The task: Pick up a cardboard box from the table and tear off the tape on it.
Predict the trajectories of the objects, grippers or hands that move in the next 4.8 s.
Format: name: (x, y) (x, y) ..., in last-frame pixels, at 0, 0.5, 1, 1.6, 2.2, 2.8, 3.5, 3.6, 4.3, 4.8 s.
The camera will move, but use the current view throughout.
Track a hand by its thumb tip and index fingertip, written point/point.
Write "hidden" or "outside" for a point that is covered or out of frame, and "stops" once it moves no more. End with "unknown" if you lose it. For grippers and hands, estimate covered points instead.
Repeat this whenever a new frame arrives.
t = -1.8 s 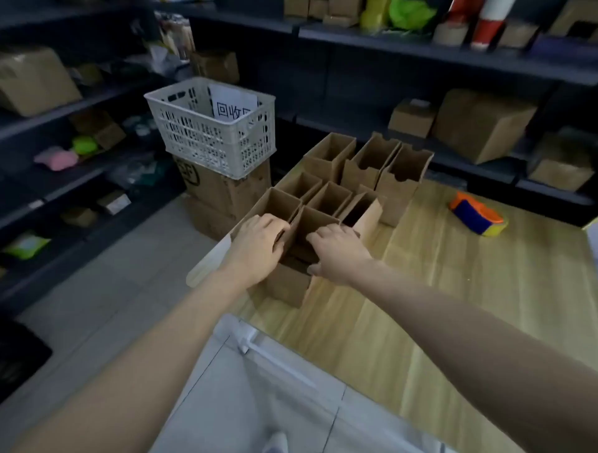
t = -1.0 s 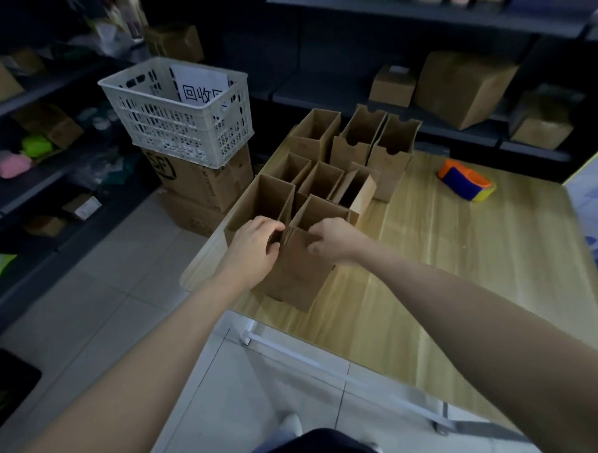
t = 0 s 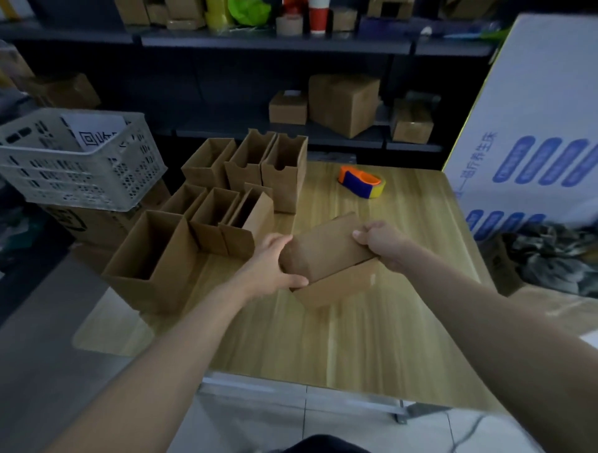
brown cardboard box: (330, 261) (346, 270) (341, 273) (340, 272) stops
left hand: (308, 280)/(291, 234) (322, 284)/(319, 245) (317, 264)/(319, 246) (328, 250)/(322, 249) (318, 247)/(312, 246) (314, 245)/(310, 246) (309, 244)/(314, 235) (309, 244)/(316, 237) (311, 243)/(318, 237) (316, 239)/(317, 244)
right hand: (353, 232)/(350, 239) (351, 253)/(369, 240) (339, 279)/(351, 222) (332, 276)/(342, 223) (321, 273)/(330, 222) (320, 274)/(330, 222) (322, 276)/(330, 223) (322, 276)/(330, 223) (323, 276)/(329, 224) (340, 277)/(341, 226)

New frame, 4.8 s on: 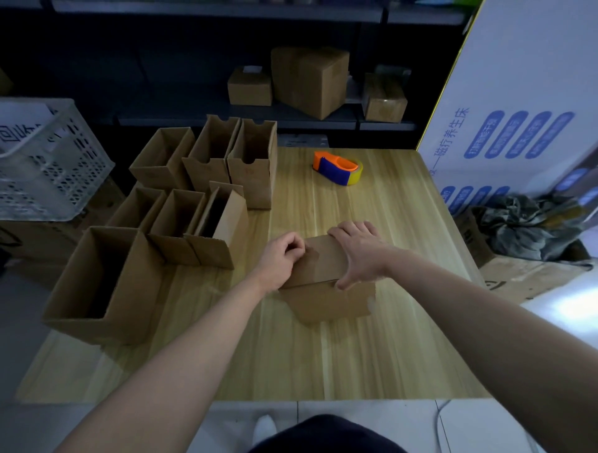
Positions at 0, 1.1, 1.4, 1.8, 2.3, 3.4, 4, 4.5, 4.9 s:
brown cardboard box: (327, 278) (333, 266) (329, 269) (326, 271) (308, 236) (318, 269) (318, 240) (317, 234) (318, 235)
strip of clear tape: hidden (286, 245) (285, 254) (294, 230) (277, 219) (291, 251) (279, 231) (272, 217) (284, 218)
left hand: (301, 246)/(303, 252) (268, 219)/(266, 229) (288, 256)/(280, 249) (289, 228)/(287, 220) (268, 216)/(254, 220) (287, 250)/(286, 253) (266, 230)/(266, 229) (227, 214)/(217, 206) (259, 220)/(257, 210)
right hand: (331, 287)/(327, 228) (348, 280)/(344, 222) (342, 282)/(336, 223) (308, 279)/(297, 209) (318, 255)/(332, 188) (307, 283)/(313, 219) (302, 270)/(311, 206) (333, 269)/(345, 205) (338, 270)/(350, 204)

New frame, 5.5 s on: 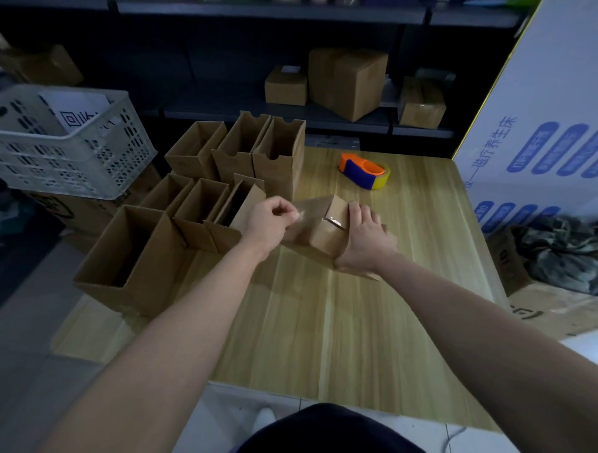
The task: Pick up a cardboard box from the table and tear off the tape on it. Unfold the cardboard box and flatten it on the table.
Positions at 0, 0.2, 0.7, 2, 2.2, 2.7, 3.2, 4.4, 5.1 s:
brown cardboard box: (333, 234) (351, 246) (347, 257) (322, 266) (327, 268) (325, 271) (326, 274) (333, 282) (329, 282)
strip of clear tape: (299, 217) (291, 194) (274, 285) (272, 324) (271, 327) (262, 313) hidden (267, 314) (267, 314)
left hand: (297, 213)/(298, 214) (290, 199)/(285, 186) (275, 275)/(276, 282) (263, 321)/(270, 311) (268, 322)/(272, 312) (243, 306)/(253, 299) (261, 314)/(263, 306) (315, 251)/(300, 240) (321, 251)/(298, 230)
right hand: (333, 267)/(349, 203) (340, 269)/(359, 209) (327, 271)/(345, 212) (303, 287)/(311, 222) (307, 287)/(316, 224) (306, 290)/(315, 225) (307, 294)/(315, 229) (332, 270)/(341, 246) (327, 258)/(336, 256)

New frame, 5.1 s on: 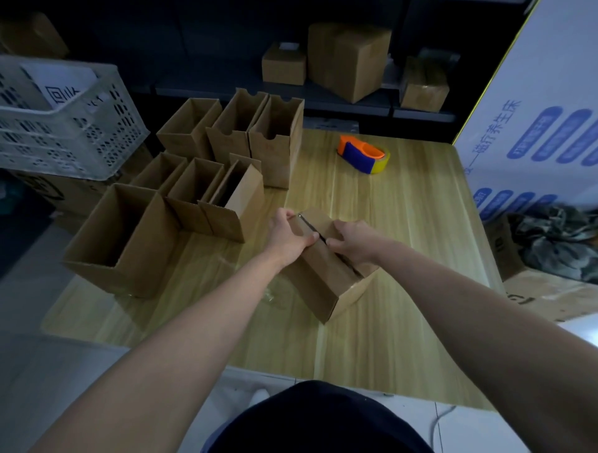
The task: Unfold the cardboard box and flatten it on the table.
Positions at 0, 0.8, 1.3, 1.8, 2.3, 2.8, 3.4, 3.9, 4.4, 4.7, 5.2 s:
brown cardboard box: (327, 264) (331, 273) (335, 284) (319, 259) (345, 245) (349, 244) (340, 245) (331, 248) (331, 254) (332, 246) (339, 243)
strip of clear tape: hidden hidden hidden hidden hidden hidden hidden hidden hidden (307, 237) (319, 227)
left hand: (319, 233)/(295, 211) (309, 231)/(309, 209) (333, 229)/(336, 225) (320, 209)/(314, 198) (333, 251)/(333, 220) (329, 220)/(331, 210) (327, 221)/(321, 218) (319, 229)/(306, 226) (309, 224)/(306, 230) (305, 225)/(307, 230) (324, 210)/(306, 219)
right hand: (325, 239)/(335, 238) (319, 242)/(323, 214) (343, 208)/(356, 222) (336, 208)/(352, 214) (359, 201)/(369, 207) (354, 191)/(358, 199) (345, 195)/(352, 202) (335, 197)/(341, 205) (334, 200)/(337, 208) (350, 205)/(357, 215) (359, 202)/(365, 212)

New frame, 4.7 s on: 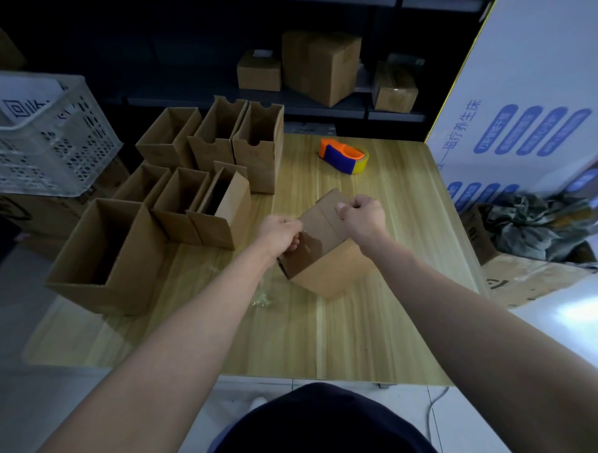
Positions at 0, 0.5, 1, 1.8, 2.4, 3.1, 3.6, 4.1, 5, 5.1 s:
brown cardboard box: (326, 246) (333, 242) (341, 229) (344, 239) (330, 224) (344, 235) (344, 226) (333, 236) (320, 237) (322, 237)
strip of clear tape: (301, 239) (313, 228) (306, 220) (320, 222) (309, 199) (296, 218) (265, 245) (256, 295) hidden hidden
left hand: (299, 227)/(301, 232) (316, 212)/(300, 221) (290, 208)/(293, 207) (317, 225)/(318, 223) (292, 190)/(295, 189) (261, 208)/(256, 204) (269, 233)/(272, 236) (258, 298)/(261, 294) (294, 215)/(288, 211) (294, 220)/(290, 208)
right hand: (340, 205)/(348, 214) (349, 202)/(355, 211) (370, 202)/(374, 211) (361, 216)/(365, 180) (361, 248)/(366, 188) (342, 257)/(352, 202) (342, 245)/(362, 196) (331, 254)/(351, 201) (324, 224)/(342, 209) (328, 224)/(340, 222)

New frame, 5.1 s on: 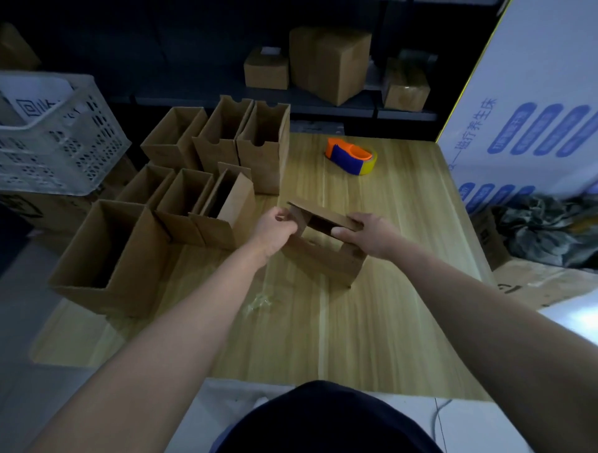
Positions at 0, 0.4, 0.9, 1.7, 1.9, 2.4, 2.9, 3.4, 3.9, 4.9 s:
brown cardboard box: (325, 242) (325, 247) (324, 247) (340, 211) (342, 218) (307, 209) (335, 210) (331, 210) (370, 259) (380, 267)
left hand: (296, 225)/(293, 212) (314, 231)/(285, 216) (316, 233)/(288, 217) (292, 203)/(295, 220) (292, 205)/(295, 221) (263, 198)/(262, 194) (278, 198)/(288, 190) (314, 229)/(300, 215) (339, 261)/(326, 239) (357, 273)/(351, 240)
right hand: (332, 229)/(345, 227) (332, 214)/(349, 230) (340, 209)/(347, 208) (344, 212)/(394, 203) (356, 214)/(393, 210) (347, 205)/(360, 207) (364, 207)/(372, 220) (350, 237)/(355, 231) (378, 270)/(394, 244) (383, 281)/(395, 249)

